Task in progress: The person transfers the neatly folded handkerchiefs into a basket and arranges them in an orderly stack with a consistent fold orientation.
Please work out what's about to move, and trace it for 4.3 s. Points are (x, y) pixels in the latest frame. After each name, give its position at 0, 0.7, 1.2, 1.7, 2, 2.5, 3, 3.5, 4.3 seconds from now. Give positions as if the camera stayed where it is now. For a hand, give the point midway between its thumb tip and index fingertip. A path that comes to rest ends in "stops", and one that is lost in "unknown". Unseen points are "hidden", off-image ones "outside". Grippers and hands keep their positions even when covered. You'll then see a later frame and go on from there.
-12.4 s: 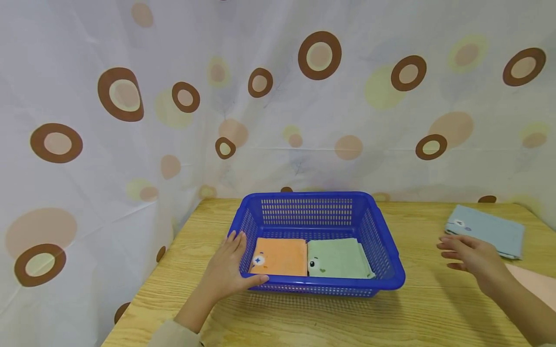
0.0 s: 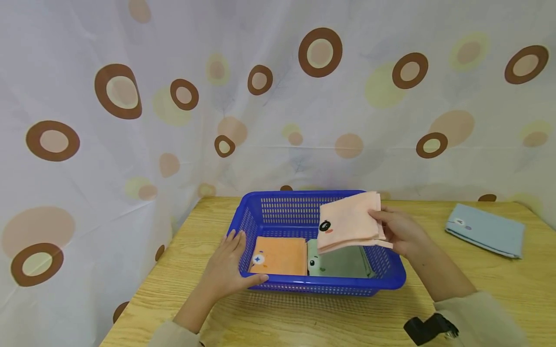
folded pink handkerchief: (350, 222) (325, 228) (304, 231) (287, 239) (284, 240) (274, 242) (271, 248) (276, 254) (277, 255)
right hand: (370, 206) (344, 212) (322, 215) (308, 222) (303, 225) (293, 229) (293, 239) (303, 240) (322, 228)

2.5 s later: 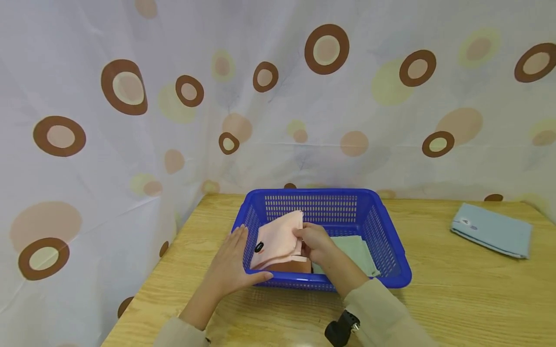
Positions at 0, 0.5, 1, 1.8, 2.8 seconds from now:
folded pink handkerchief: (279, 240) (275, 246) (280, 251) stops
right hand: (298, 227) (297, 237) (307, 239) (327, 227) (365, 205)

